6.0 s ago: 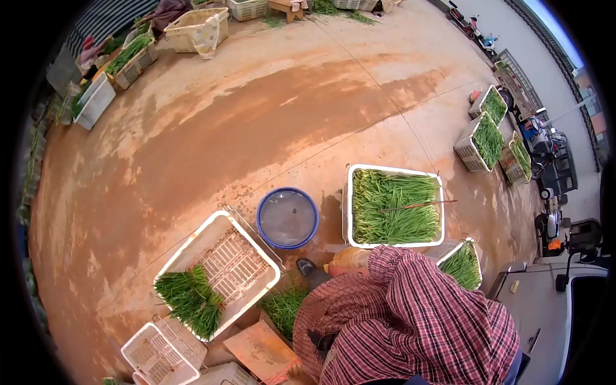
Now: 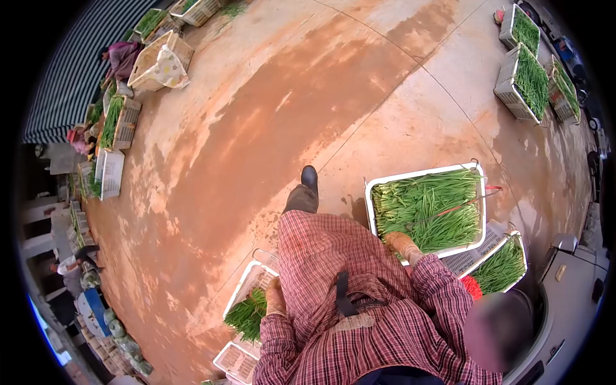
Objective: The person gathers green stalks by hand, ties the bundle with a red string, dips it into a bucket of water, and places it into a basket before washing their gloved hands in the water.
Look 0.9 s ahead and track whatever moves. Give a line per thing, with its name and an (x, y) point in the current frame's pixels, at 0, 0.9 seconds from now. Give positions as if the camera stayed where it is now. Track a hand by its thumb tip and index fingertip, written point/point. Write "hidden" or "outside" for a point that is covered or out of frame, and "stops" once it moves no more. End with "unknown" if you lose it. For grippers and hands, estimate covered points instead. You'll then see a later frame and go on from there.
white basket full of green stalks: (426, 210) (431, 182)
left hand: (274, 272)/(284, 268) (257, 169)/(262, 175)
right hand: (387, 236)/(386, 241) (377, 207)/(374, 210)

